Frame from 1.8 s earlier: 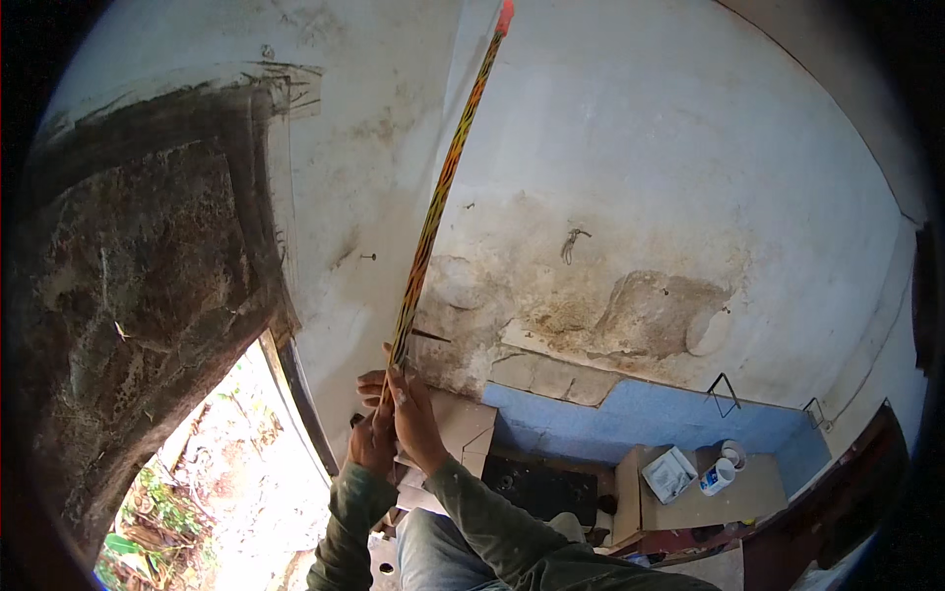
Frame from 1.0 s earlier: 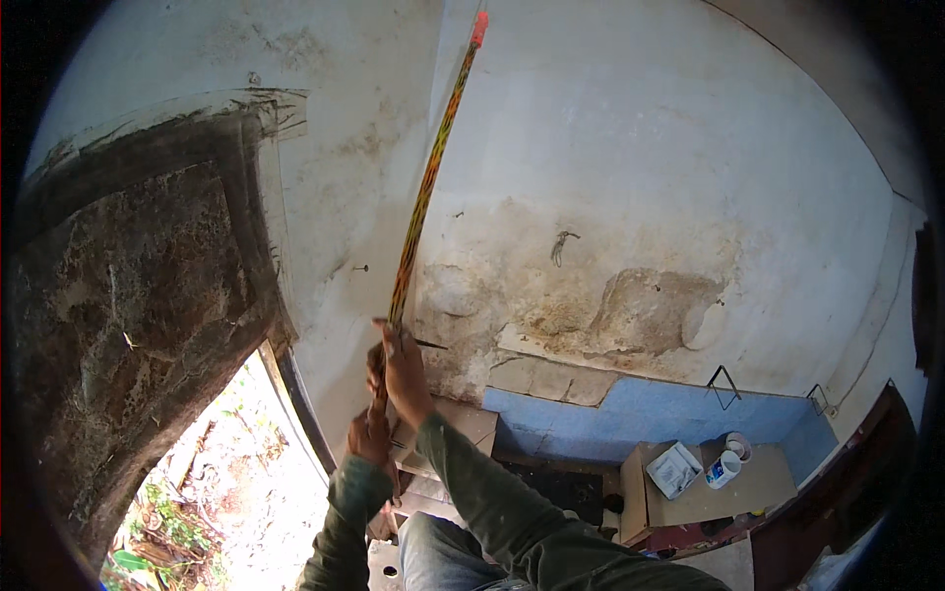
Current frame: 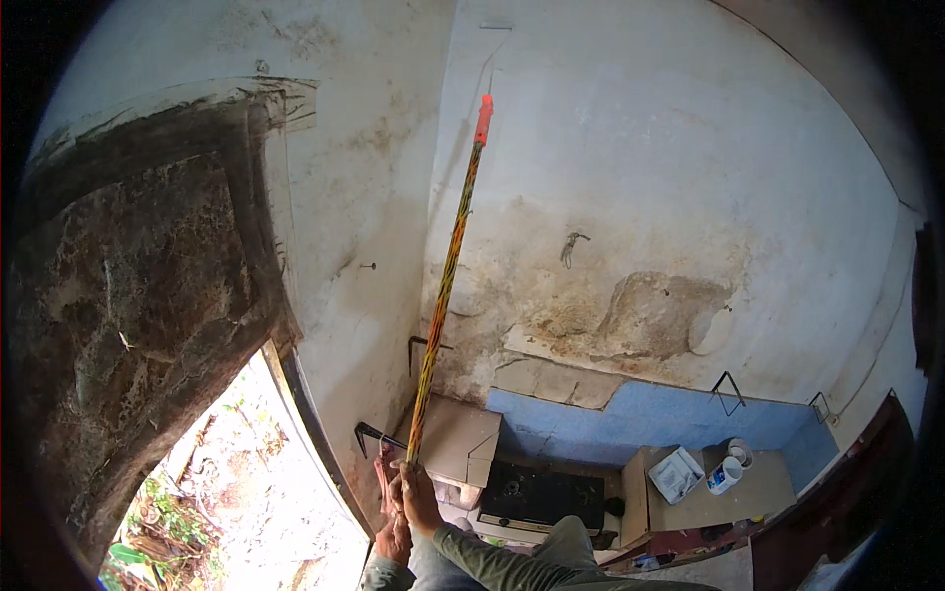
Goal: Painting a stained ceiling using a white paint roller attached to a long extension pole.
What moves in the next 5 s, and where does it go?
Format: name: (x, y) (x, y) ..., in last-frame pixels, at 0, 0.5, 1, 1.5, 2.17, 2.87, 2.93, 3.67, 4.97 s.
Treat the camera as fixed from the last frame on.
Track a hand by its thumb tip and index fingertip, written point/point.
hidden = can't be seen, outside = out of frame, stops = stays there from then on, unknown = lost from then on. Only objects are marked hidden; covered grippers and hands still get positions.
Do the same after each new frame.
paint roller on long yellow-orange patterned pole: (442, 303) (425, 215) (411, 208) (442, 296) (476, 276) (495, 164) (491, 168) (478, 307) (600, 550)
left hand: (397, 517)/(410, 523) (388, 425)/(387, 390) (382, 403)/(380, 390) (397, 522)/(405, 525) (423, 526)/(421, 528) (445, 362)/(447, 390) (442, 364)/(447, 394) (423, 565)/(416, 561) (380, 579)/(366, 576)
right hand: (402, 461)/(397, 475) (394, 319)/(380, 328) (382, 301)/(368, 313) (401, 446)/(390, 454) (447, 409)/(433, 419) (477, 205)/(462, 226) (476, 209)/(462, 230) (437, 458)/(430, 470) (628, 533)/(617, 538)

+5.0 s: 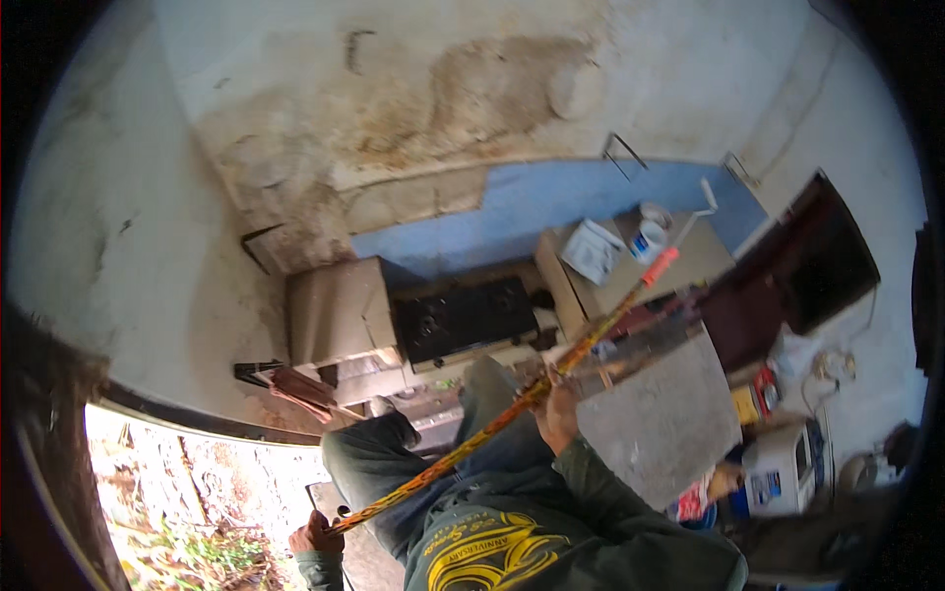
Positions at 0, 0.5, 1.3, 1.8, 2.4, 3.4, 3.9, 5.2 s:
paint roller on long yellow-orange patterned pole: (529, 399) (537, 403) (556, 348) (562, 345) (559, 348) (559, 350) (561, 351) (535, 376)
left hand: (337, 523)/(324, 530) (357, 551)/(347, 557) (482, 456)/(466, 444) (501, 461)/(489, 441) (509, 456)/(499, 443) (508, 457)/(501, 448) (515, 448)/(509, 437) (446, 525)/(441, 508)
right hand: (554, 368)/(545, 376) (550, 382)/(541, 392) (541, 352)/(537, 363) (547, 351)/(544, 359) (550, 355)/(541, 360) (551, 357)/(540, 362) (554, 353)/(546, 360) (540, 364)/(531, 371)

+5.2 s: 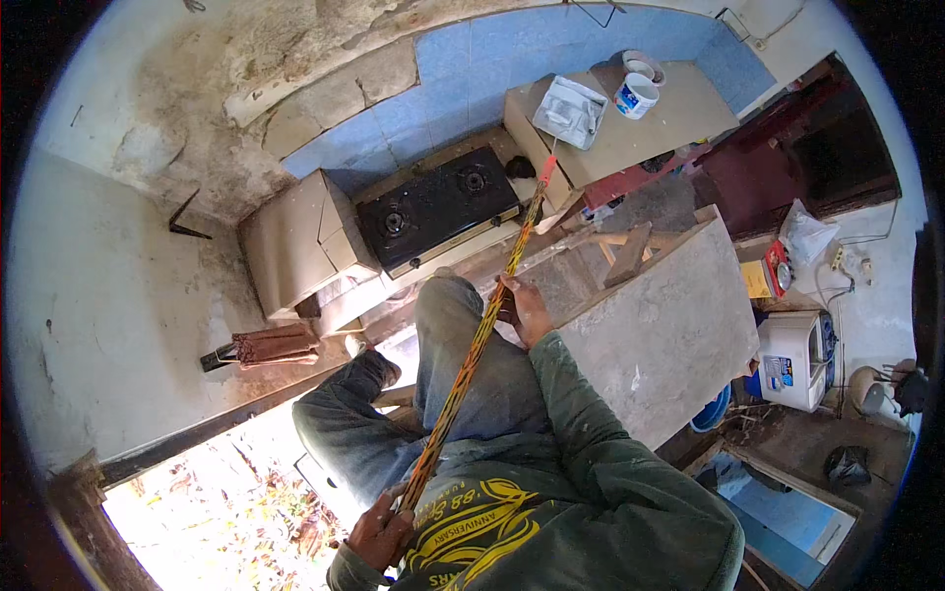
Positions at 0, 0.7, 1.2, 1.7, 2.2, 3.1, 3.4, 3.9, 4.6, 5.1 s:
paint roller on long yellow-orange patterned pole: (495, 303) (505, 290) (464, 326) (496, 352) (555, 263) (52, 262) (37, 273) hidden hidden hidden
left hand: (409, 515)/(406, 489) (434, 495)/(422, 462) (395, 515)/(379, 482) (367, 505)/(359, 498) (373, 484)/(359, 475) (349, 492)/(358, 475) (316, 492)/(328, 473) (284, 486)/(311, 469) (158, 506)/(158, 474) (225, 463)/(222, 443)
right hand: (506, 275)/(497, 282) (521, 251)/(510, 256) (520, 270)/(512, 281) (537, 288)/(534, 299) (492, 328)/(475, 342) (152, 437)/(145, 410) (150, 443)/(145, 410) (110, 423)/(100, 380) unknown

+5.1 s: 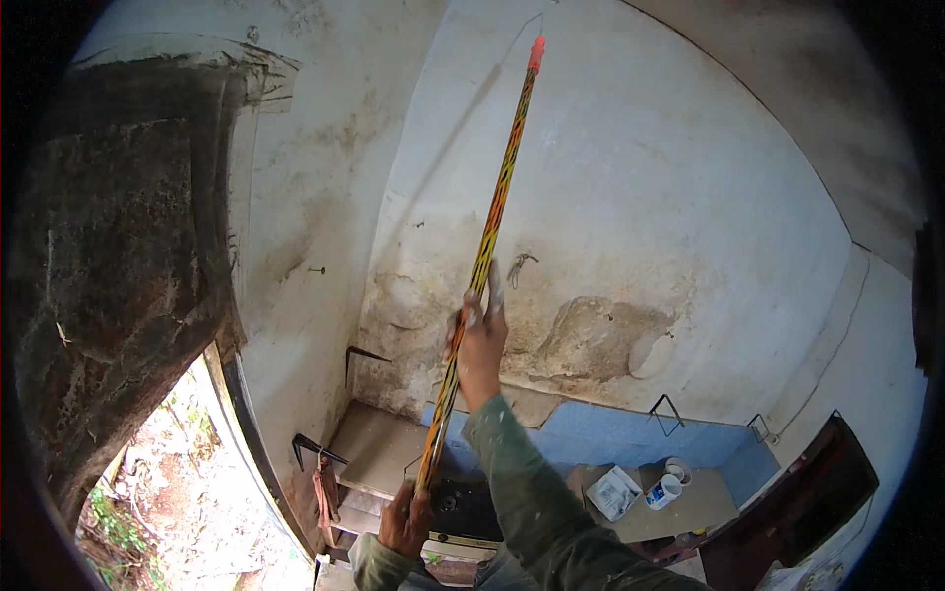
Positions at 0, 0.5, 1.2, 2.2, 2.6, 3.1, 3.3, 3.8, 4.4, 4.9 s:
paint roller on long yellow-orange patterned pole: (489, 236) (475, 313) (508, 227) (462, 295) (465, 288) (491, 201) (492, 187) (447, 270) (453, 240) (468, 164)
left hand: (428, 504)/(423, 496) (412, 579)/(426, 576) (455, 493)/(463, 498) (413, 576)/(410, 569) (413, 581)/(408, 569) (424, 444)/(433, 466) (423, 420)/(434, 447) (393, 556)/(390, 547) (393, 510)/(404, 532) (394, 402)/(406, 431)
right hand: (471, 297)/(486, 273) (440, 452)/(455, 428) (489, 318)/(505, 286) (425, 461)/(439, 431) (430, 453)/(444, 421) (468, 254)/(487, 226) (467, 234)/(490, 205) (406, 439)/(422, 407) (422, 367)/(448, 328) (439, 207)/(467, 182)

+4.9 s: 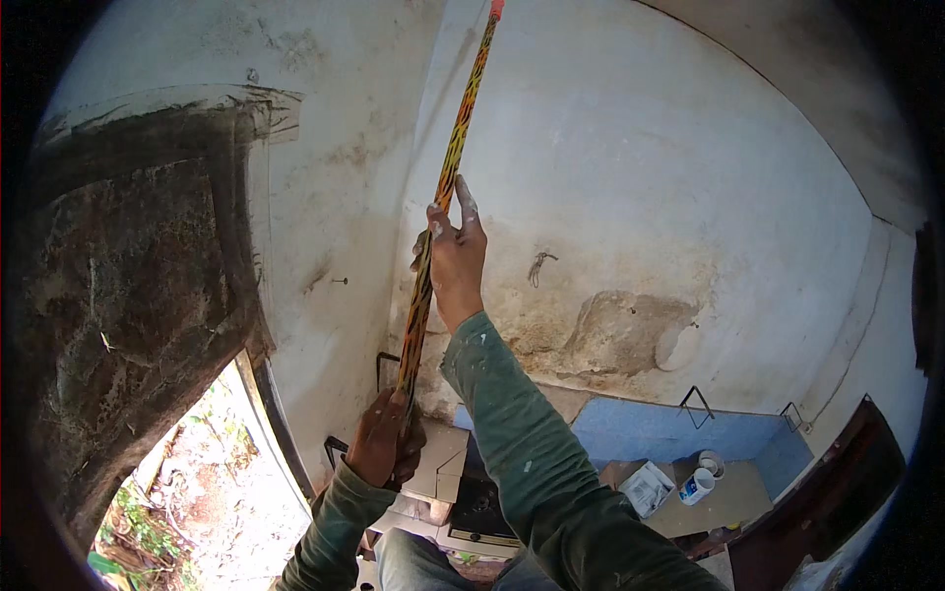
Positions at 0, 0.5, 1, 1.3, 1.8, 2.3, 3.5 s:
paint roller on long yellow-orange patterned pole: (449, 170) (432, 260) (436, 274) (429, 221) (409, 180) (411, 270) (392, 189)
left hand: (396, 393)/(410, 420) (387, 510)/(394, 527) (392, 536)/(395, 546) (379, 451)/(394, 490) (353, 384)/(369, 429) (365, 508)/(374, 534) (347, 397)/(360, 427)
right hand: (430, 213)/(456, 186) (397, 394)/(405, 383) (396, 421)/(406, 404) (404, 300)/(426, 268) (392, 224)/(421, 191) (375, 399)/(381, 401) (377, 233)/(407, 199)

